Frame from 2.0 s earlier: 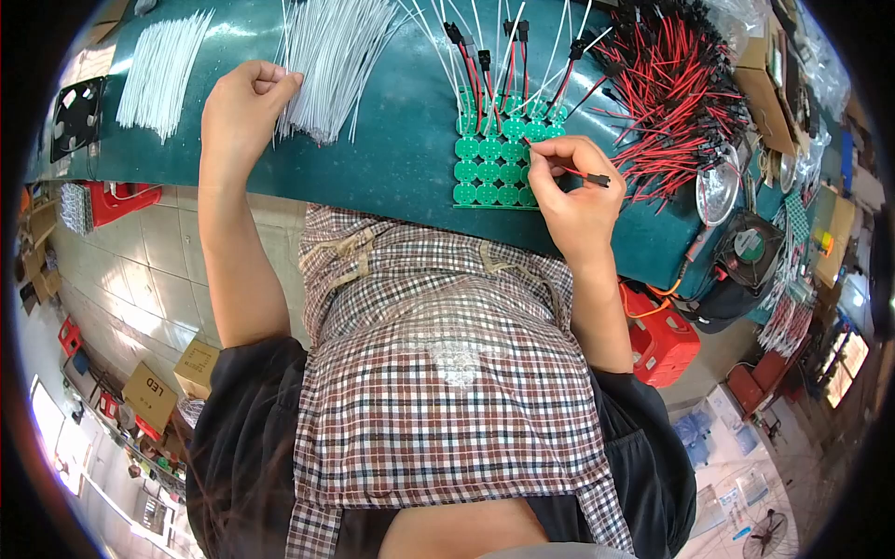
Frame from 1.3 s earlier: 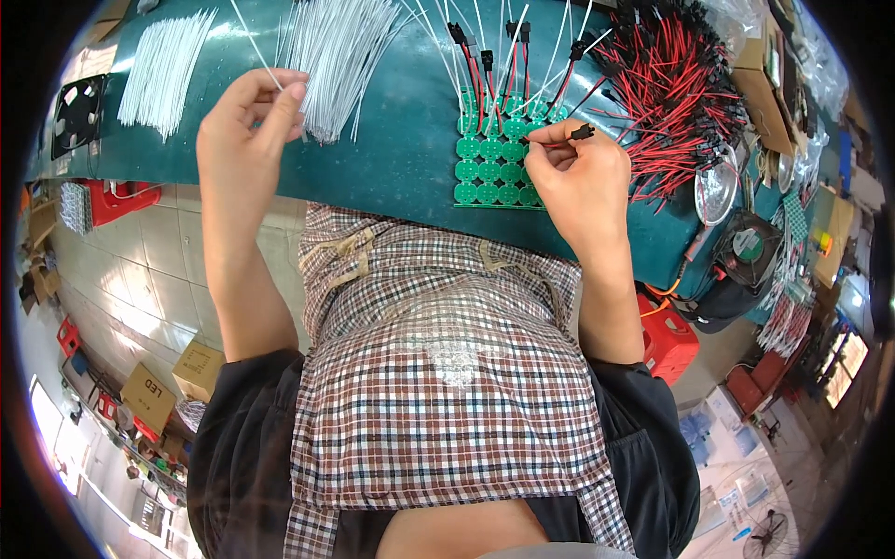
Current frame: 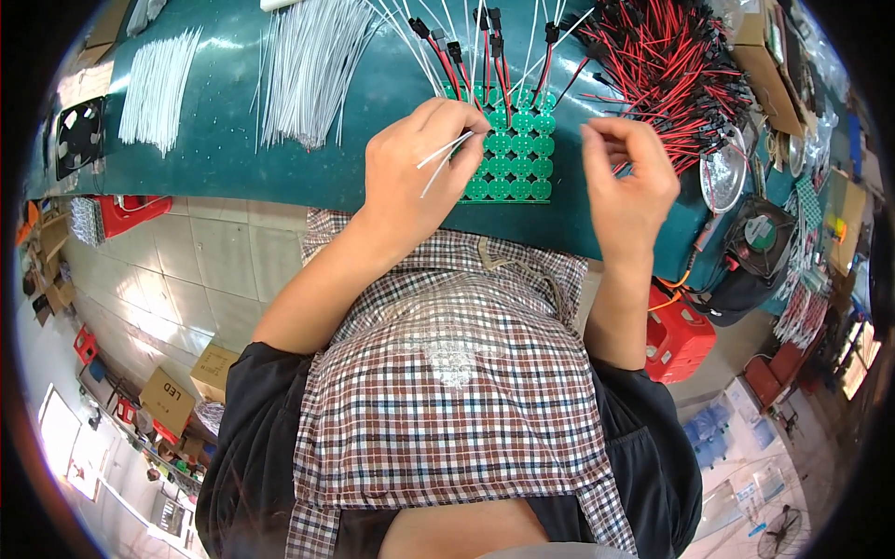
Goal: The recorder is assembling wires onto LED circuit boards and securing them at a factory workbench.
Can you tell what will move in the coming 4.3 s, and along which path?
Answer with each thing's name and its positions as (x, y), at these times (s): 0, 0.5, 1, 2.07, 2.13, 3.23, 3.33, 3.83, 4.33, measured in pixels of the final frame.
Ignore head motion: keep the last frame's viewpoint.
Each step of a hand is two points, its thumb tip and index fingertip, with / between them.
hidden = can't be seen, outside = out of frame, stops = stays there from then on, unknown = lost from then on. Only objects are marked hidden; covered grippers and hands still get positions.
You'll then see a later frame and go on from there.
red and black connector wire: hidden (647, 134) (624, 80) (606, 130) (603, 132) (580, 145) (583, 145) (581, 147) (575, 146)
pair of thin white wires: (443, 155) (447, 154) (469, 93) (440, 73) stops
left hand: (476, 139)/(478, 131) (478, 138)/(478, 132) (494, 131)/(477, 125) (241, 80)/(232, 84) (200, 86)/(191, 92) (177, 100)/(170, 111) (179, 99)/(171, 109) (182, 99)/(174, 108) (175, 96)/(167, 103)
right hand: (589, 131)/(597, 124) (639, 134)/(650, 149) (616, 85)/(626, 89) (579, 140)/(586, 138) (577, 142)/(584, 141) (537, 136)/(548, 140) stops

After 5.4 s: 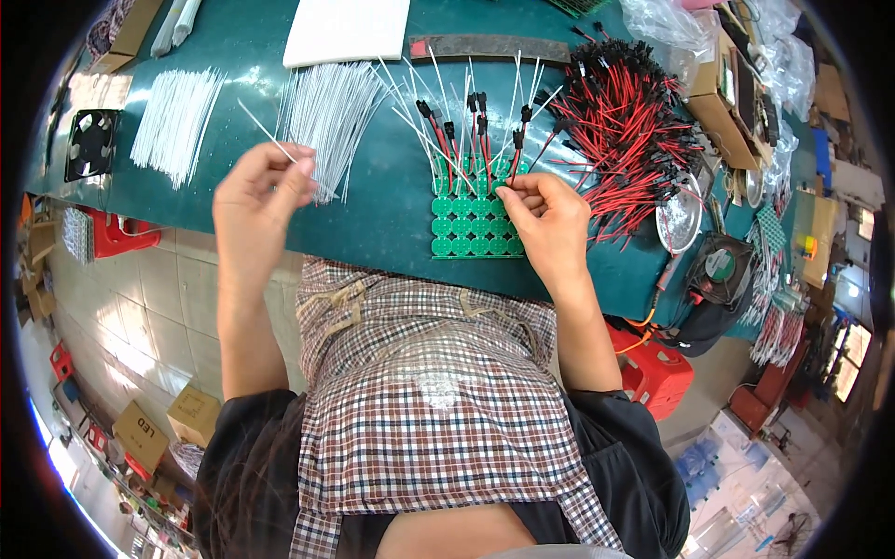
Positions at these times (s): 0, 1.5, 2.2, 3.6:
red and black connector wire: hidden hidden (629, 197) (621, 168)
pair of thin white wires: (280, 147) (447, 215) (450, 205) (490, 163)
left hand: (308, 163)/(307, 157) (476, 202)/(479, 197) (480, 201)/(478, 198) (487, 193)/(478, 191)
right hand: (502, 194)/(512, 185) (613, 201)/(616, 210) (626, 205)/(626, 214) (618, 174)/(626, 176)

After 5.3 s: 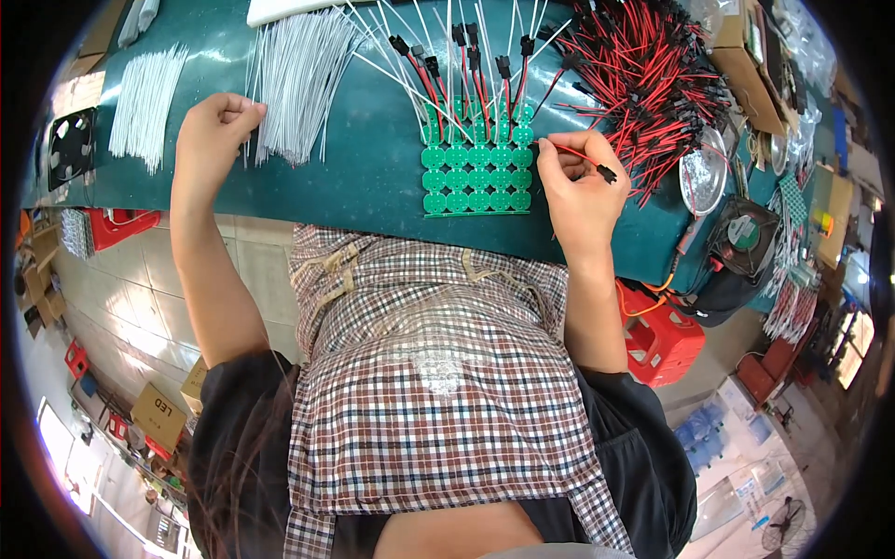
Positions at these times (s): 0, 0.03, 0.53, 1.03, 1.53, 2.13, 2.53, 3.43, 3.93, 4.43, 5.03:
red and black connector wire: (580, 158) (577, 157) (561, 131) (538, 99) stops
red and black connector wire: hidden hidden hidden hidden (617, 123) (648, 147) (591, 133) (590, 133) (592, 133) (592, 144) (618, 176)
pair of thin white wires: (257, 102) (257, 103) (258, 98) (267, 95) (236, 100) (316, 171) (440, 156) (463, 154) (474, 134) (507, 95) hidden
left hand: (260, 104)/(250, 111) (261, 105)/(252, 112) (265, 106)/(257, 115) (263, 113)/(266, 105) (275, 130)/(279, 125) (379, 167)/(382, 156) (490, 155)/(495, 146) (494, 149)/(496, 144) (510, 152)/(497, 148) (506, 139)/(494, 136) (214, 96)/(202, 104)
right hand: (542, 144)/(551, 143) (542, 145)/(550, 143) (529, 144)/(540, 137) (538, 140)/(543, 130) (606, 134)/(613, 135) (643, 137)/(656, 137) (568, 138)/(577, 134) (565, 137)/(574, 135) (566, 137)/(575, 131) (567, 152)/(576, 145) (585, 160)/(593, 155)

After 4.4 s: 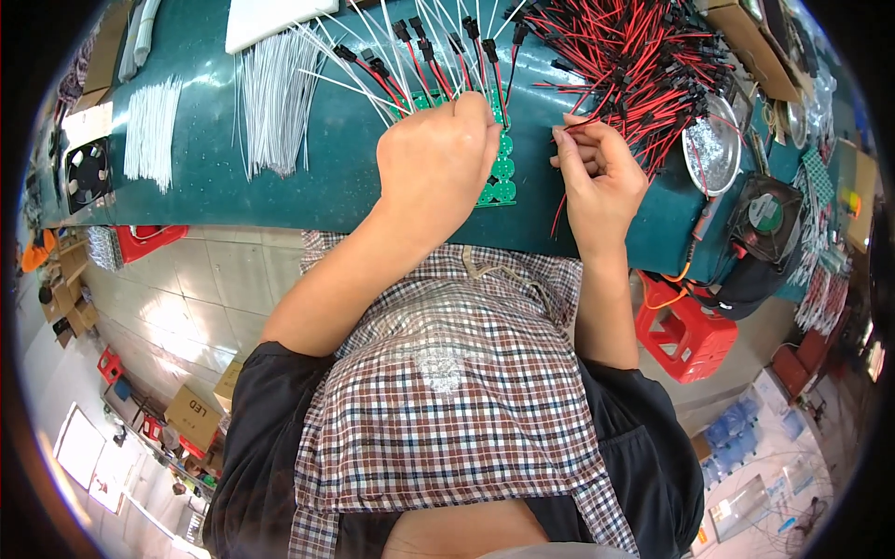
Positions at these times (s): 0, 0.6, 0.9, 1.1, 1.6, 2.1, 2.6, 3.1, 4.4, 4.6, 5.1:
red and black connector wire: (583, 124) (598, 155) (465, 199) (443, 196) (435, 200) (424, 210) (425, 175) (389, 127) (388, 120) stops
red and black connector wire: hidden hidden hidden hidden hidden hidden (548, 200) (548, 200) (577, 205) (588, 189) (592, 167)
pair of thin white wires: hidden hidden hidden (173, 128) (268, 116) (249, 134) (345, 162) (340, 200) (369, 192) stops
left hand: (490, 129)/(474, 127) (210, 120)/(201, 128) (173, 130)/(168, 137) (171, 131)/(162, 137) (271, 118)/(262, 120) (247, 124)/(242, 126) (347, 174)/(340, 167) (389, 185)/(386, 165) (400, 170)/(395, 163) stops
right hand: (557, 136)/(567, 128) (576, 143)/(584, 136) (470, 175)/(473, 164) (450, 179)/(452, 169) (451, 181)/(451, 170) (446, 190)/(448, 182) (443, 171)/(446, 164) (441, 160)/(445, 153) (585, 188)/(592, 197) (587, 195)/(595, 206) (587, 172)/(593, 177)

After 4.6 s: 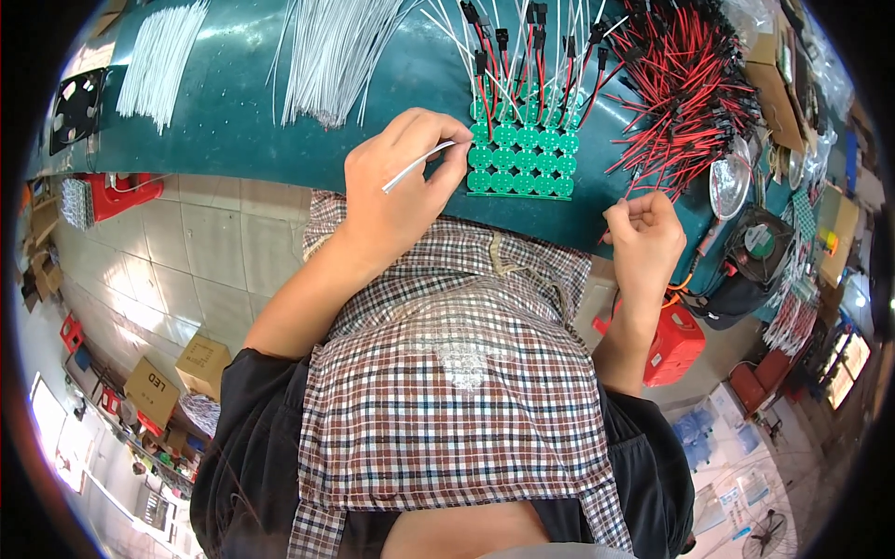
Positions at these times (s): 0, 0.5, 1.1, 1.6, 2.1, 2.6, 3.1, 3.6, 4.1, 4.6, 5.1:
red and black connector wire: (625, 197) (644, 180) (637, 166) (637, 165) (636, 166) (634, 164) (580, 167) (569, 177) (564, 178) (566, 164) (539, 115)
pair of thin white wires: (418, 162) (424, 162) (449, 92) (424, 93) (428, 96) (464, 67) stops
pair of thin white wires: hidden hidden hidden hidden hidden hidden hidden hidden hidden (181, 64) (302, 53)
left hand: (460, 145)/(459, 138) (461, 144)/(461, 135) (472, 140)/(466, 131) (473, 138)/(465, 132) (473, 141)/(465, 135) (475, 146)/(458, 133) (475, 126)/(458, 120) (405, 94)/(380, 92) (175, 73)/(164, 78) (182, 69)/(169, 76) (310, 57)/(295, 61)
right hand: (618, 202)/(624, 213) (631, 182)/(635, 188) (616, 166)/(622, 159) (613, 164)/(619, 158) (610, 165)/(616, 159) (606, 162)/(613, 153) (535, 159)/(540, 153) (530, 167)/(537, 160) (531, 166)/(538, 161) (528, 161)/(533, 152) (518, 148)/(530, 145)

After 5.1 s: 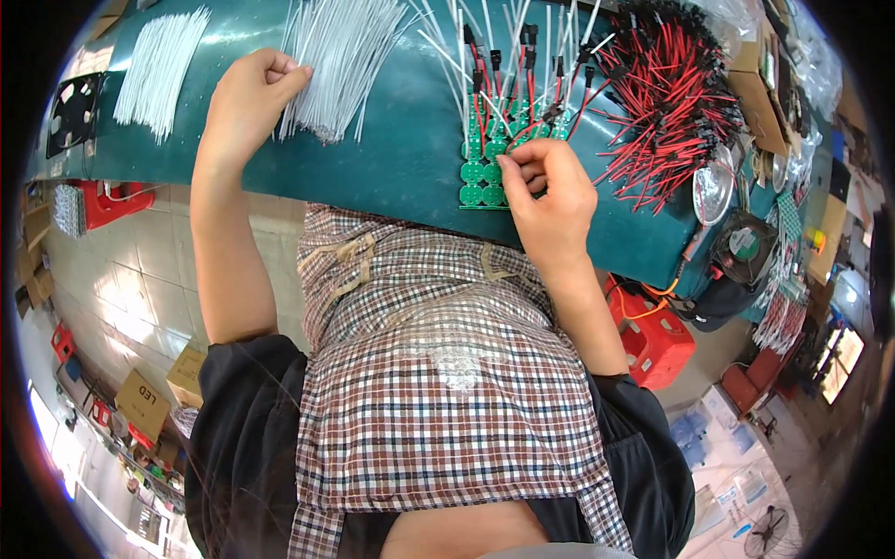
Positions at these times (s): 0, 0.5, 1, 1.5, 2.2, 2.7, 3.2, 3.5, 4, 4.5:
red and black connector wire: (526, 131) (526, 116) (506, 107) stops
red and black connector wire: hidden hidden hidden hidden hidden (641, 167) (642, 187) (634, 183) (632, 175) (633, 169)
pair of thin white wires: (296, 68) (265, 91) (410, 159) (457, 152) (448, 161) (399, 194) (427, 198) (428, 195) (429, 196) (454, 164)
left hand: (304, 72)/(289, 76) (282, 86)/(278, 81) (399, 168)/(397, 157) (410, 177)/(405, 169) (398, 194)/(398, 179) (400, 182)/(404, 172) (463, 168)/(465, 160) (462, 165)/(464, 158) stops
right hand: (505, 162)/(517, 159) (505, 159)/(513, 154) (506, 155)/(522, 145) (503, 153)/(511, 148) (514, 156)/(526, 156) (637, 169)/(642, 184) (657, 178)/(656, 183) (644, 176)/(646, 182) (640, 177)/(642, 183) (631, 176)/(636, 179)

